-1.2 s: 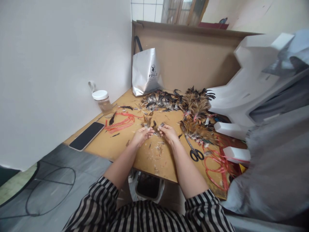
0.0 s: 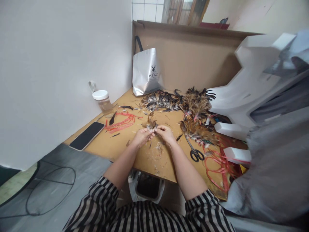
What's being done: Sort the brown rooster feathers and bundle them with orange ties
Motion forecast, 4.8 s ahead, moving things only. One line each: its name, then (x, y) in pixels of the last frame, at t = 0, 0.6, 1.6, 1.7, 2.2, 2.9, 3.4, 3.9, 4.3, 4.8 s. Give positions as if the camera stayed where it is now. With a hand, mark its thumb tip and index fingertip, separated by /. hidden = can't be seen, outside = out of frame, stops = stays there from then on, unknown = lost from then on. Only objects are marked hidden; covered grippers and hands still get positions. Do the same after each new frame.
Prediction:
right hand: (155, 129)/(156, 129) (154, 129)/(155, 130) (161, 136)/(161, 137) (162, 136)/(161, 137) (154, 130)/(154, 130) (154, 129)/(155, 130) (158, 127)/(157, 128) (159, 134)/(159, 135) (158, 129)/(158, 130) (155, 130)/(155, 129)

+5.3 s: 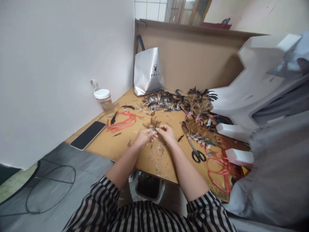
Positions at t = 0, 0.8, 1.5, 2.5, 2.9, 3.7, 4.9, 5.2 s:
small bunch of brown rooster feathers: (154, 124) (153, 124) (150, 123) (153, 125) (154, 124) (157, 127) (147, 120) (148, 121)
left hand: (156, 132)/(156, 135) (156, 132)/(155, 134) (153, 130)/(154, 130) (156, 133)/(156, 134) (157, 133)/(157, 135) (157, 136)/(156, 138) (150, 127)/(151, 128) (151, 128)/(152, 129)
right hand: (157, 129)/(159, 128) (161, 126)/(162, 128) (158, 128)/(158, 127) (156, 130)/(158, 131) (156, 130)/(158, 132) (154, 132)/(157, 134) (162, 132)/(162, 134) (160, 133)/(160, 134)

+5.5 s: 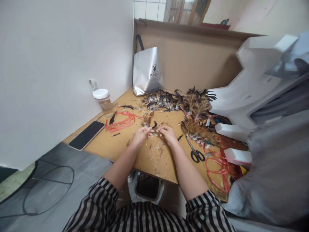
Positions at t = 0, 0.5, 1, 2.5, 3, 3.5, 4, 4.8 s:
small bunch of brown rooster feathers: (148, 121) (150, 123) (154, 124) (151, 123) (152, 123) (153, 124) (152, 124) (146, 119)

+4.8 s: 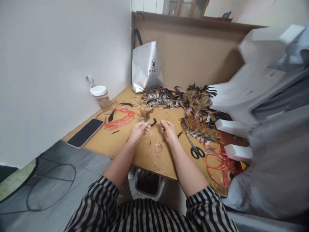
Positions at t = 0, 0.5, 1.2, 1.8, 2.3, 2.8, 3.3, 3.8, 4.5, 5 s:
small bunch of brown rooster feathers: (145, 116) (131, 112) (131, 114) (133, 115) (135, 115) (143, 116) (150, 123) (148, 121) (151, 122) (153, 124)
short dark feather: (180, 134) (180, 134) (180, 134) (180, 134) (179, 136) (165, 126) (160, 124) (156, 125) (159, 125) hidden
left hand: (148, 124)/(149, 125) (135, 118)/(136, 117) (135, 120)/(135, 119) (137, 121)/(137, 120) (139, 123)/(140, 121) (145, 125)/(146, 125) (150, 131)/(152, 131) (150, 129)/(151, 129) (151, 131)/(152, 132) (152, 133)/(152, 135)
right hand: (161, 121)/(161, 123) (157, 127)/(156, 126) (154, 128)/(152, 128) (156, 132)/(154, 132) (182, 139)/(181, 138) (168, 125)/(168, 125) (162, 124)/(163, 124) (160, 125)/(160, 125) (152, 130)/(155, 131) (152, 130)/(155, 131)

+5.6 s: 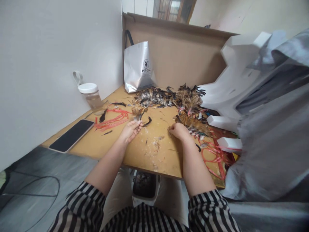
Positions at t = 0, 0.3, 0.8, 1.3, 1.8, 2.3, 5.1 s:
small bunch of brown rooster feathers: (138, 114) (136, 113) (137, 113) (136, 113) (145, 119) (154, 120) (131, 101)
left hand: (141, 122)/(142, 122) (139, 121)/(140, 121) (140, 122)/(141, 121) (139, 121)/(140, 121) (146, 127)/(146, 129) (153, 127)/(151, 132) (131, 109)/(134, 114)
right hand: (171, 131)/(171, 132) (165, 132)/(163, 132) (178, 150)/(177, 152) (160, 138)/(159, 139) (153, 127)/(153, 131) (152, 126)/(154, 127) unknown

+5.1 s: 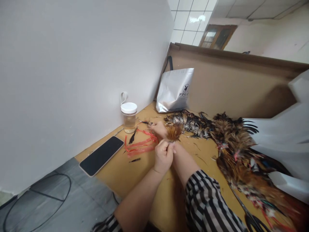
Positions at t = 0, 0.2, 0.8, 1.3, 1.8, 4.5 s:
small bunch of brown rooster feathers: (174, 133) (169, 131) (182, 141) (189, 151) (194, 156) (198, 160)
left hand: (172, 144)/(174, 150) (171, 141)/(172, 143) (184, 149)/(182, 150) (192, 161)/(190, 161) (195, 165)/(192, 166) (197, 169)/(196, 173)

